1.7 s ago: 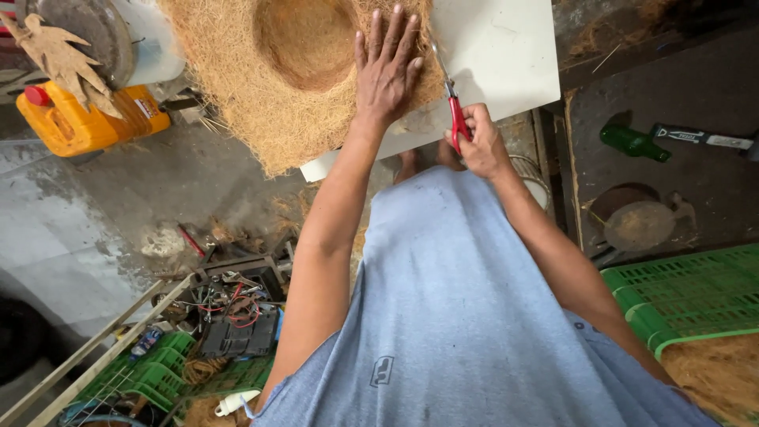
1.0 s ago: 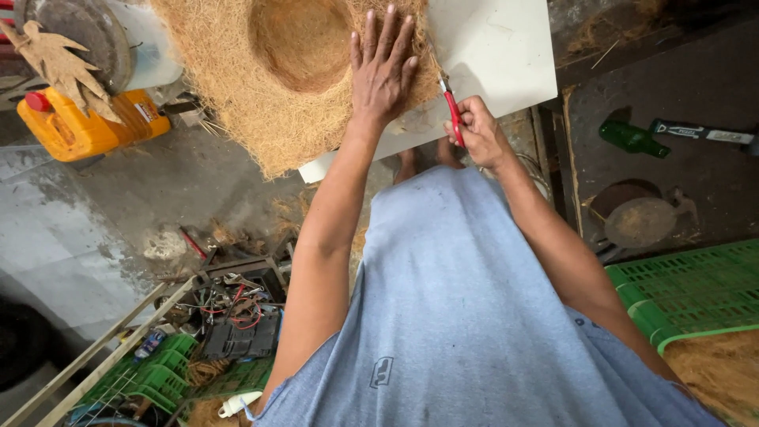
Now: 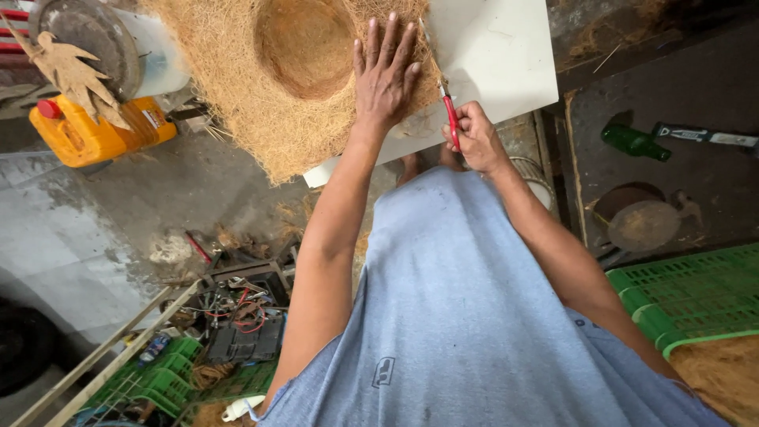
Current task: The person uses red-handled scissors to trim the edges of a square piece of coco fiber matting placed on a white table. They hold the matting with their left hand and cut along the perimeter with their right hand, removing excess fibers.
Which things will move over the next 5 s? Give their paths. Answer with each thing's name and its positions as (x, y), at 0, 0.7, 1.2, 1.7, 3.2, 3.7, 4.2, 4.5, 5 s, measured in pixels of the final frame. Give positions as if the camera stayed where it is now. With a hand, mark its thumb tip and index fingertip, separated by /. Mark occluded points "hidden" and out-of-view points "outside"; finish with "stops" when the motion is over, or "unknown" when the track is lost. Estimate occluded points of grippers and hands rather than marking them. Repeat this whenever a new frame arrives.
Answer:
red-handled scissors: (447, 101) (444, 98) (445, 95) (442, 90) (430, 59) (430, 54) (425, 50) (422, 36) (424, 38)
square coco fiber mat with molded bowl: (304, 57) (304, 67) (303, 59) (300, 44) stops
left hand: (417, 63)/(410, 25) (416, 65)/(408, 23) (417, 65)/(410, 25) (416, 68)/(408, 28) (407, 61)/(393, 22) (410, 65)/(394, 26) (405, 65)/(393, 26) stops
right hand: (444, 128)/(454, 120) (442, 126)/(450, 115) (441, 124)/(452, 116) (440, 119)/(448, 112) (429, 95)/(438, 90) (427, 91)/(437, 84) (421, 82)/(433, 81) (418, 67)/(432, 69) (419, 75)/(435, 70)

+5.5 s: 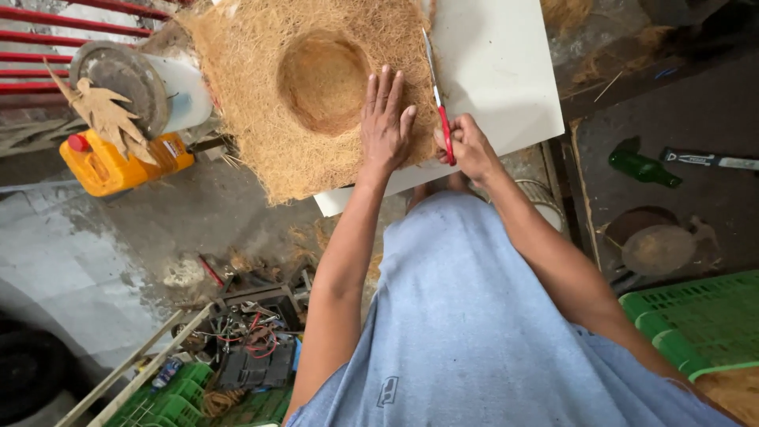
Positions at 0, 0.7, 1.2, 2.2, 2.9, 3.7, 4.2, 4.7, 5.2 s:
red-handled scissors: (439, 103) (432, 77) (444, 97) (463, 167) (447, 147) (446, 137) (443, 136) (447, 129) (440, 110)
square coco fiber mat with molded bowl: (323, 83) (324, 88) (325, 84) (329, 86) (327, 91) (327, 101) (328, 101) (329, 96) (325, 87)
left hand: (413, 107)/(400, 74) (413, 108)/(401, 77) (412, 109)/(399, 76) (411, 158)/(427, 113) (412, 163)/(419, 119) (409, 150)/(421, 117) (410, 155)/(421, 117) (413, 159)/(421, 118) (413, 159)/(418, 123)
right hand: (434, 135)/(444, 133) (422, 101)/(441, 105) (439, 124)/(447, 126) (464, 200)/(470, 191) (443, 175)/(450, 166) (442, 158)/(448, 154) (437, 156)/(446, 154) (443, 153)/(450, 149) (435, 127)/(439, 127)

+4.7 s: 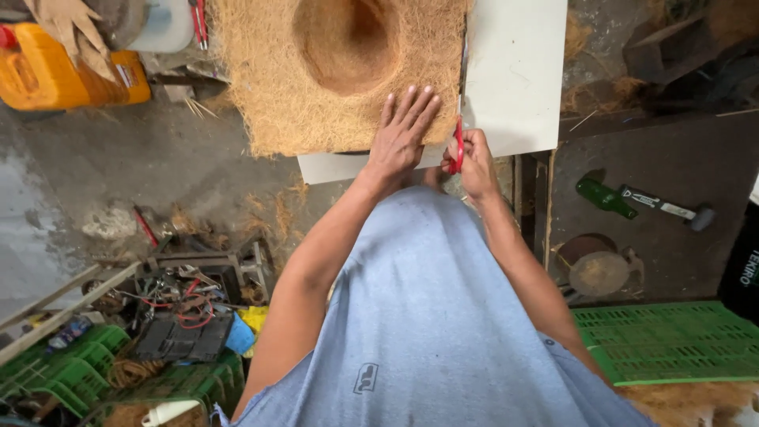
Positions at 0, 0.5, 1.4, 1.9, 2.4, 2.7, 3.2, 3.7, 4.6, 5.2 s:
red-handled scissors: (460, 116) (458, 94) (458, 79) (458, 65) (459, 58) (460, 44) (462, 36) (460, 37) (465, 17) (487, 80)
left hand: (417, 139)/(439, 98) (419, 140)/(435, 102) (414, 145)/(437, 102) (411, 146)/(438, 105) (409, 148)/(437, 107) (410, 149)/(437, 108) (409, 150)/(436, 108) (409, 151)/(435, 109) (406, 157)/(434, 113) (373, 168)/(398, 133)
right hand: (451, 139)/(456, 138) (451, 110)/(452, 113) (445, 104)/(456, 105) (450, 97)/(454, 95) (453, 94)/(456, 89) (449, 80)/(453, 75) (449, 72)/(454, 70) (447, 76)/(452, 72) (450, 49)/(454, 50) (472, 94)/(478, 101)

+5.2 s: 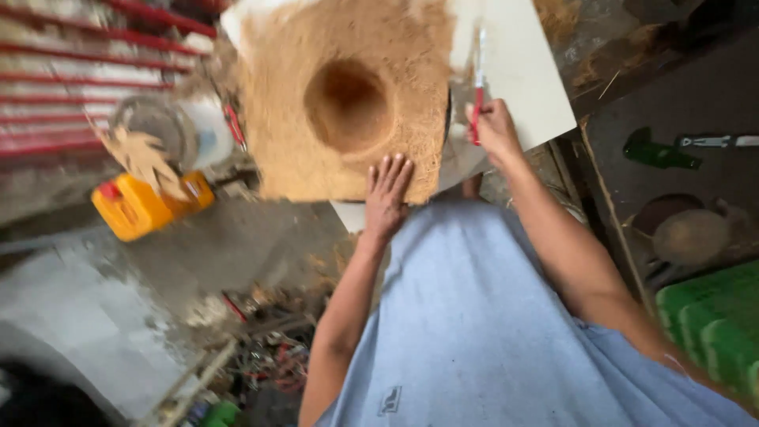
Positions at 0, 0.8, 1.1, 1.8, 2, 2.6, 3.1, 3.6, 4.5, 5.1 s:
red-handled scissors: (479, 87) (499, 158) (503, 142) (496, 146) (496, 144) (498, 147) (490, 141) (490, 142) (502, 168) (491, 145)
square coco fiber mat with molded bowl: (349, 107) (360, 121) (359, 119) (371, 127) stops
left hand: (400, 199)/(411, 161) (322, 221)/(329, 194) (344, 237)/(336, 192) (453, 166)/(463, 130) (457, 166)/(463, 128) (465, 173)/(460, 129) (462, 170)/(462, 129) (466, 168)/(461, 131) (458, 174)/(461, 129) (464, 171)/(463, 128)
right hand: (470, 104)/(478, 107) (490, 160)/(500, 155) (501, 162)/(509, 161) (502, 175)/(505, 165) (503, 171)/(505, 164) (503, 176)/(505, 167) (494, 166)/(497, 160) (490, 168)/(498, 160) (504, 197)/(512, 187) (494, 168)/(497, 164)

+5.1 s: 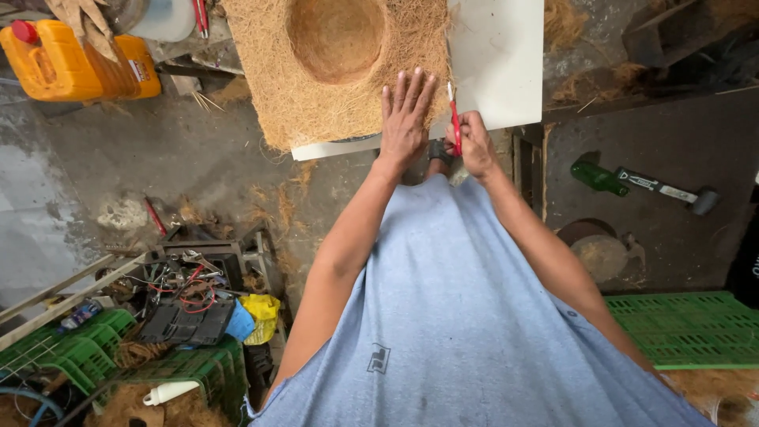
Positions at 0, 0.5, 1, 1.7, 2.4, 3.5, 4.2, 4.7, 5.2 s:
red-handled scissors: (453, 103) (452, 102) (452, 102) (452, 102) (449, 90) (448, 80) (447, 83) (447, 61) (445, 54)
square coco fiber mat with molded bowl: (337, 45) (338, 48) (337, 41) (338, 38) (338, 29) stops
right hand: (449, 128)/(453, 126) (449, 131)/(452, 125) (443, 131)/(454, 127) (443, 130)/(455, 127) (438, 110)/(446, 109) (440, 99)/(447, 99) (434, 103)/(446, 102) (436, 80)/(447, 83) (434, 72)/(444, 76)

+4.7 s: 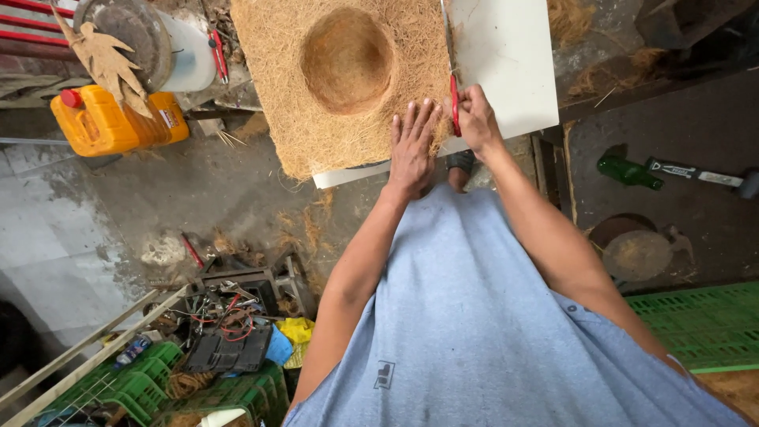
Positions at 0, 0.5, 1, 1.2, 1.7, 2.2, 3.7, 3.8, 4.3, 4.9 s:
red-handled scissors: (453, 78) (450, 72) (451, 71) (452, 71) (450, 52) (451, 53) (512, 92) (510, 101) (497, 137) (530, 146)
square coco fiber mat with molded bowl: (347, 63) (344, 66) (343, 64) (344, 66) (345, 67) (345, 66) (355, 78) (356, 86) (359, 84) (364, 88)
left hand: (425, 139)/(440, 107) (427, 138)/(438, 107) (428, 139)/(437, 109) (426, 141)/(437, 111) (422, 151)/(437, 115) (425, 152)/(436, 117) (383, 202)/(390, 153) (379, 206)/(375, 157) (360, 186)/(358, 155) (418, 169)/(417, 131)
right hand: (444, 98)/(455, 99) (441, 91)/(452, 93) (442, 96)/(453, 95) (446, 94)/(455, 96) (444, 74)/(452, 81) (446, 74)/(455, 80) (505, 102)/(509, 111) (506, 113)/(511, 120) (491, 149)/(501, 151) (528, 174)/(535, 165)

